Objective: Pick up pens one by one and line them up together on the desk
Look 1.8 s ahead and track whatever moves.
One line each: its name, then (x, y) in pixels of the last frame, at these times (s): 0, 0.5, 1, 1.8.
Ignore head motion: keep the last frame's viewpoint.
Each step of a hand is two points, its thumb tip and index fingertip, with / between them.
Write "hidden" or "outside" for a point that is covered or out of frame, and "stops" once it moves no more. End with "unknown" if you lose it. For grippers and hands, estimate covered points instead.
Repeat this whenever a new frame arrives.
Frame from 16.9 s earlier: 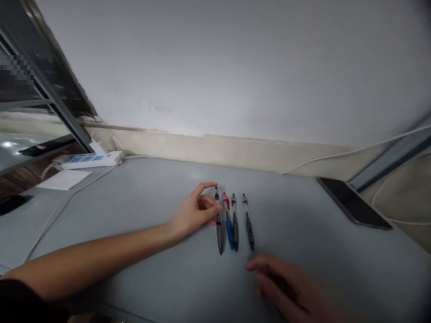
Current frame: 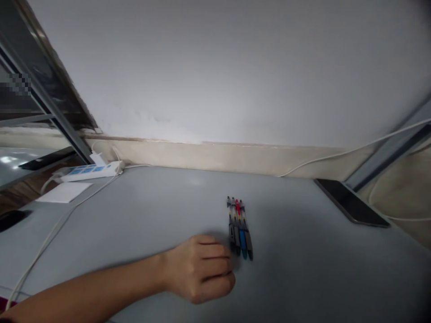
left hand: (232, 279)/(229, 282) (222, 254)/(236, 254) (218, 241)/(238, 225) (218, 238)/(235, 243)

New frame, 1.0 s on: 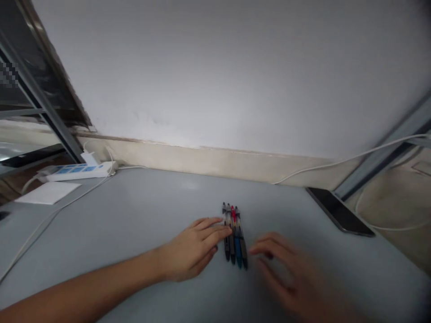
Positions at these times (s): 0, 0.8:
left hand: (213, 248)/(235, 232) (214, 246)/(231, 250)

